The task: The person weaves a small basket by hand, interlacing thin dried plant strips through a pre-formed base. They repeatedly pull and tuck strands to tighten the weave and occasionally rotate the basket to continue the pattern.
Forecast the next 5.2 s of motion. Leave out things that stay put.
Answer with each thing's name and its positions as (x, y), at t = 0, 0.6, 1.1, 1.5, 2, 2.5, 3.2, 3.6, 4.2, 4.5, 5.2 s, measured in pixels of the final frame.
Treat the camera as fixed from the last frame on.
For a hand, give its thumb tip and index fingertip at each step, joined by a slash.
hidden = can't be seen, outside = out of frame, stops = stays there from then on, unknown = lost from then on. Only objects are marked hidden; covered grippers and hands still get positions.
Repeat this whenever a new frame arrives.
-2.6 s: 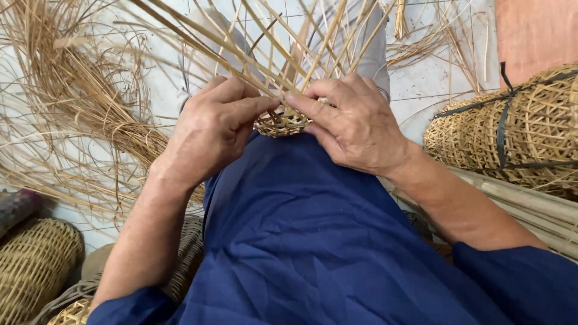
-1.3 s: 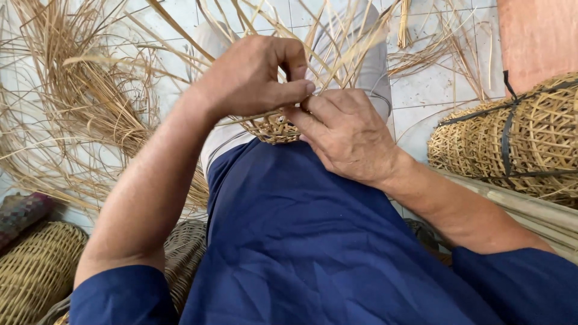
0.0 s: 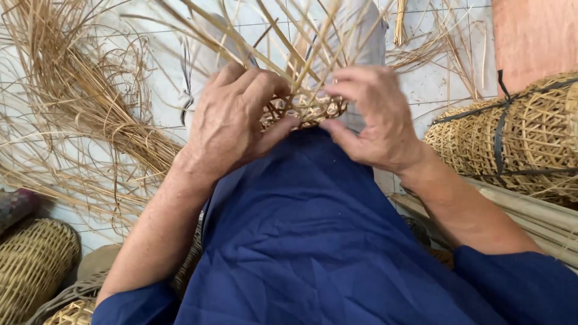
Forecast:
small partly woven bamboo basket: (303, 107) (297, 100) (293, 99) (300, 84) (282, 78) (291, 79) (290, 79) (286, 71) (283, 73) (289, 74) (294, 97)
left hand: (296, 114)/(281, 90) (288, 112)/(273, 78) (280, 114)/(273, 96) (264, 117)/(249, 96) (287, 104)/(236, 50) (276, 114)/(256, 99) (245, 90)/(249, 76) (235, 87)/(241, 57) (245, 94)/(241, 57) (261, 78)/(257, 57) (264, 74)/(267, 56)
right hand: (321, 116)/(326, 89) (300, 116)/(314, 75) (305, 110)/(319, 93) (330, 103)/(345, 77) (327, 101)/(339, 65) (354, 88)/(342, 80) (362, 70)/(342, 57) (342, 77)/(321, 50) (341, 66)/(322, 57) (341, 62)/(320, 54) (334, 16)/(305, 21)

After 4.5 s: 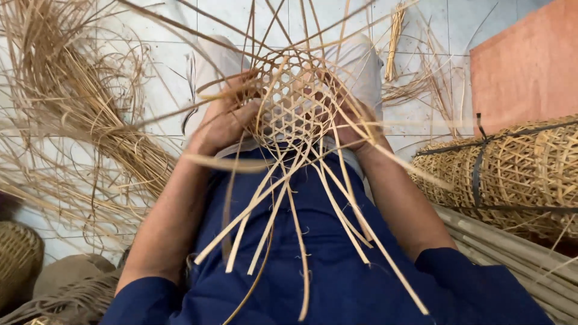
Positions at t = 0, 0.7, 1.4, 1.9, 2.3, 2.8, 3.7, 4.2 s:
small partly woven bamboo basket: (292, 101) (294, 121) (285, 99) (282, 101) (279, 101) (281, 97) (273, 94) (265, 85)
left hand: (268, 105)/(264, 84) (269, 99)/(272, 83) (232, 85)/(250, 76) (228, 84)/(247, 72) (225, 82)/(244, 74) (227, 82)/(256, 81) (218, 83)/(258, 89) (211, 83)/(239, 75)
right hand: (339, 94)/(321, 84) (336, 55)/(309, 54) (341, 105)/(302, 59) (330, 91)/(306, 72) (324, 90)/(306, 76) (320, 82)/(303, 83) (318, 83)/(297, 87) (335, 68)/(303, 75)

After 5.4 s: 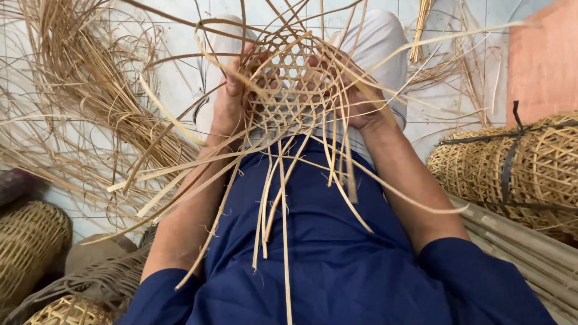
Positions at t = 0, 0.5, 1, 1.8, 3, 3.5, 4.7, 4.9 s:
small partly woven bamboo basket: (291, 85) (291, 78) (289, 75) (309, 95) (314, 98) (318, 101) (330, 105) (333, 105)
left hand: (231, 75)/(251, 44) (236, 68)/(255, 49) (224, 59)/(277, 69) (246, 71)/(296, 97) (297, 91)/(300, 91) (301, 95)/(302, 103) (314, 102)/(317, 100) (312, 104)/(318, 92)
right hand: (341, 66)/(328, 49) (330, 79)/(321, 47) (341, 66)/(321, 76) (328, 96)/(329, 43) (309, 104)/(312, 65) (330, 89)/(316, 69) (333, 73)/(351, 72) (345, 74)/(355, 79)

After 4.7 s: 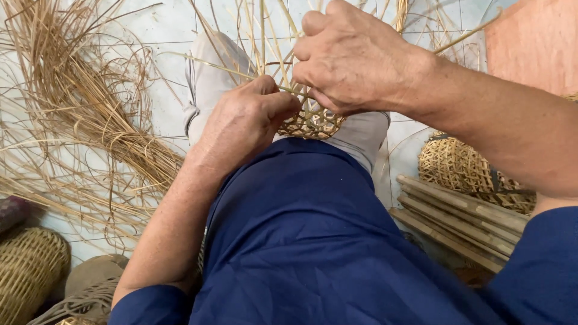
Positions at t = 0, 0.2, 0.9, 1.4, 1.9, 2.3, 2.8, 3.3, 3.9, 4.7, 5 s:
small partly woven bamboo basket: (307, 112) (310, 112) (319, 113) (314, 114) (322, 112) (323, 113) (322, 114) (323, 114) (324, 113) (318, 114) (317, 114)
left hand: (291, 111)/(294, 108) (290, 112)/(295, 101) (302, 110)/(311, 105) (299, 113)/(307, 108) (298, 113)/(303, 100) (300, 115)/(310, 100) (299, 115)/(308, 102) (299, 115)/(310, 86) (297, 117)/(301, 94) stops
right hand: (308, 82)/(325, 80) (320, 82)/(329, 86) (317, 82)/(338, 78) (338, 86)/(358, 92) (337, 85)/(321, 96) (342, 97)/(325, 109) (331, 102)/(324, 110) (333, 102)/(320, 106) (341, 87)/(324, 97) (339, 93)/(325, 103) (340, 99)/(320, 107)

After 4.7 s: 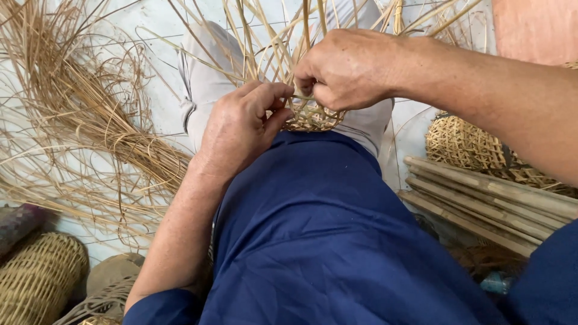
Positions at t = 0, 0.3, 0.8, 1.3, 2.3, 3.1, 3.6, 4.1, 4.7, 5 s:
left hand: (286, 116)/(288, 92) (284, 117)/(286, 93) (274, 113)/(269, 100) (295, 71)/(289, 79) (306, 89)/(258, 75) (259, 79)/(250, 70) (221, 157)/(204, 157) (292, 113)/(282, 78) (285, 95)/(284, 61) (283, 102)/(285, 65)
right hand: (327, 86)/(314, 96) (327, 91)/(309, 102) (311, 101)/(312, 108) (305, 110)/(308, 113) (302, 113)/(305, 115) (308, 110)/(308, 116) (312, 106)/(314, 113) (317, 101)/(311, 104) (319, 79)/(308, 87) (329, 72)/(318, 84)

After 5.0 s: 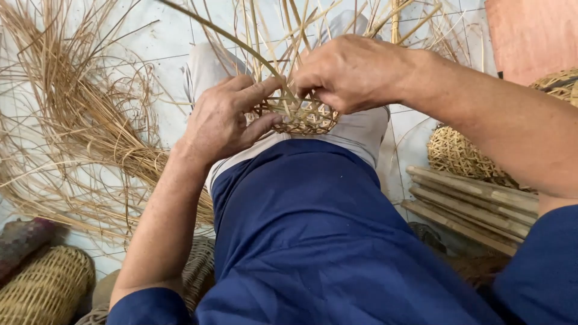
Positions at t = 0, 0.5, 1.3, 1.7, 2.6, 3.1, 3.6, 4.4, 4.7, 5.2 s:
small partly woven bamboo basket: (298, 110) (295, 110) (292, 108) (293, 106) (303, 111) (304, 111) (313, 110) (315, 117) (318, 114) (315, 111)
left hand: (279, 113)/(279, 79) (281, 119)/(280, 81) (289, 114)/(277, 80) (294, 107)/(281, 75) (289, 117)/(290, 98) (280, 112)/(292, 96) (281, 114)/(288, 99) (288, 120)/(289, 109) (288, 124)/(299, 108) (286, 120)/(295, 106)
right hand: (323, 84)/(312, 96) (317, 84)/(337, 91) (305, 106)/(319, 91) (314, 103)/(307, 81) (325, 121)/(310, 97) (326, 119)/(311, 98) (324, 73)/(311, 70) (287, 87)/(288, 86) (297, 87)/(291, 77) (366, 23)/(363, 25)

